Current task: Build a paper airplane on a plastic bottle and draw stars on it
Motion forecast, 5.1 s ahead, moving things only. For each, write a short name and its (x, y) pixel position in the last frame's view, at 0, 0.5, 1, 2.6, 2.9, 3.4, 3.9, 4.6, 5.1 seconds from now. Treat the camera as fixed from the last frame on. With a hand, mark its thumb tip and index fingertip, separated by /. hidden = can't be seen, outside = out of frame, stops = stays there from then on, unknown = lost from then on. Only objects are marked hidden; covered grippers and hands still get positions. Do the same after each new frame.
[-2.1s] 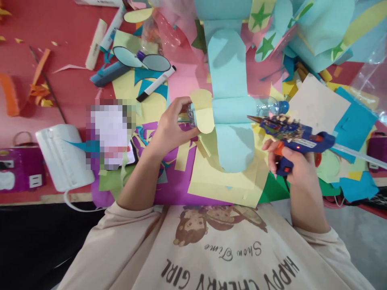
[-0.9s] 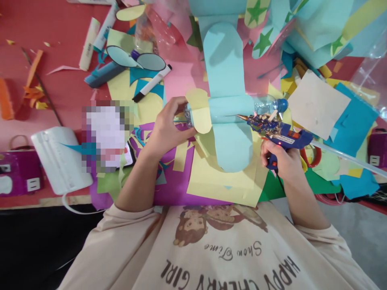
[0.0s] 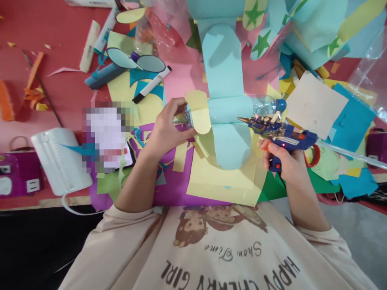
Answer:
plastic bottle airplane with paper wings: (230, 110) (230, 110) (230, 109) (216, 95) (217, 98) (217, 98) (217, 98) (224, 98) (225, 99)
dark blue hot glue gun: (285, 137) (260, 136) (275, 137) (336, 130) (336, 130) (334, 123) stops
yellow paper strip: (180, 157) (180, 157) (180, 157) (180, 157) (180, 157) (180, 161) (245, 121) (246, 90) (228, 103)
left hand: (202, 127)/(192, 104) (202, 128)/(193, 104) (202, 127)/(192, 105) (181, 118)/(161, 79) (180, 146)/(181, 138) (183, 161)/(176, 154) (188, 121)/(181, 116) (200, 96)/(196, 83) (203, 101)/(198, 87)
right hand: (266, 144)/(263, 149) (243, 142)/(250, 154) (256, 143)/(261, 155) (350, 132)/(348, 146) (344, 135)/(342, 135) (263, 146)/(260, 151) (256, 126)/(258, 135) (259, 85)/(266, 92) (235, 99)/(243, 105)

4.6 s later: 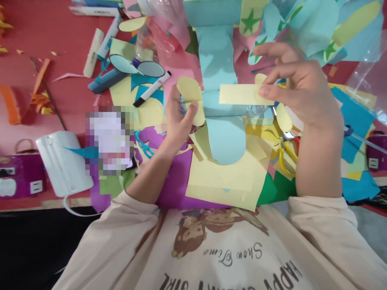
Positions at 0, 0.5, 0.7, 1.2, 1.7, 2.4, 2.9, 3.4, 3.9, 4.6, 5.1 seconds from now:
yellow paper strip: (243, 94) (226, 107) (226, 107) (226, 107) (226, 108) (224, 109) stops
left hand: (199, 100)/(195, 87) (201, 105)/(196, 91) (209, 106)/(194, 92) (208, 111)/(192, 91) (207, 111)/(193, 92) (210, 115)/(188, 84) (209, 114)/(187, 86) (215, 117)/(181, 73) (219, 118)/(174, 71) (214, 112)/(175, 70) (215, 118)/(170, 70)
right hand: (256, 89)/(262, 96) (233, 103)/(241, 109) (231, 105)/(241, 110) (241, 106)/(251, 107) (244, 93)/(248, 91) (218, 136)/(215, 111) (229, 128)/(220, 109) (226, 111)/(247, 66) (224, 108)/(245, 66) (240, 108)/(252, 61) (234, 109)/(246, 80)

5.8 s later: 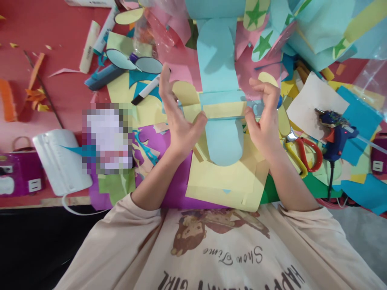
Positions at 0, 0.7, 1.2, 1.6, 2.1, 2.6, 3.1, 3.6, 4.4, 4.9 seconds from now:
plastic bottle airplane with paper wings: (224, 105) (227, 96) (210, 129) (214, 102) (218, 92) stops
yellow paper strip: (224, 110) (219, 102) stops
white marker with green end: (105, 31) (105, 31) (105, 31) (105, 31) (105, 31) (105, 31) (105, 31) (105, 31) (105, 31) (164, 94)
gray utility knife: (106, 80) (106, 80) (106, 80) (106, 80) (106, 80) (106, 80) (106, 80) (106, 80) (116, 79) (113, 87)
light blue utility knife: (99, 77) (99, 77) (99, 77) (99, 77) (99, 77) (99, 77) (99, 77) (99, 77) (103, 64) (100, 66)
right hand: (251, 111)/(249, 86) (252, 113)/(254, 83) (240, 137)/(234, 114) (244, 120)/(243, 91) (247, 110)/(253, 80) (293, 76)/(305, 79) (297, 75)/(293, 79) (245, 125)/(236, 111) (249, 125)/(245, 110) (253, 123)/(247, 109)

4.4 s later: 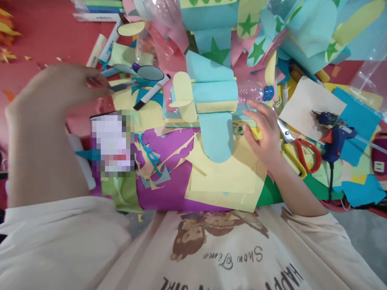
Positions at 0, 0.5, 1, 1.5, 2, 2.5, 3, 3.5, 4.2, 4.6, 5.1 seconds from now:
plastic bottle airplane with paper wings: (215, 96) (215, 96) (215, 96) (215, 96) (215, 96) (215, 96) (215, 96) (221, 106) (224, 103) (225, 104) (225, 106)
white marker with green end: (111, 42) (163, 98) (208, 146) (245, 152) (244, 152) (251, 144) (262, 132) (261, 132) (257, 134) (239, 140) (231, 141)
gray utility knife: (120, 87) (115, 95) stops
right hand: (246, 127)/(241, 113) (249, 125)/(243, 112) (225, 157)/(208, 152) (227, 150)/(225, 148) (224, 152)/(222, 143) (237, 141)/(234, 138) (253, 123)/(252, 132) (256, 118)/(252, 131) (264, 120)/(238, 122) (223, 137)/(224, 137) (215, 142)/(217, 141)

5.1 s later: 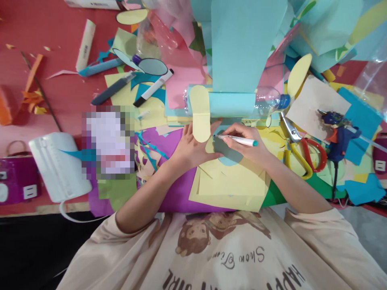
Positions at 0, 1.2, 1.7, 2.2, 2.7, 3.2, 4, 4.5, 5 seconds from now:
white marker with green end: (238, 140) (256, 137) (264, 135) (276, 134) (267, 138) (263, 141) (254, 152) (247, 161) (246, 163)
right hand: (223, 141)/(223, 140) (239, 135)/(243, 139) (247, 132)/(253, 138) (260, 126)/(259, 133) (252, 131)/(255, 138) (248, 135)/(253, 143) (239, 147)/(247, 155) (233, 157)/(239, 164) (232, 158)/(238, 166)

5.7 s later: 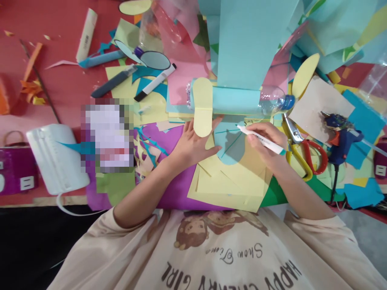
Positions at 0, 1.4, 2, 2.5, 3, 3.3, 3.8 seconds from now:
white marker with green end: (261, 139) (250, 140) (249, 146) (248, 151) (245, 155) (252, 135) (250, 135)
right hand: (248, 136)/(245, 133) (239, 138)/(235, 136) (237, 143)/(235, 147) (235, 148)/(238, 156) (234, 152)/(238, 160) (244, 136)/(241, 132) (241, 136)/(237, 130)

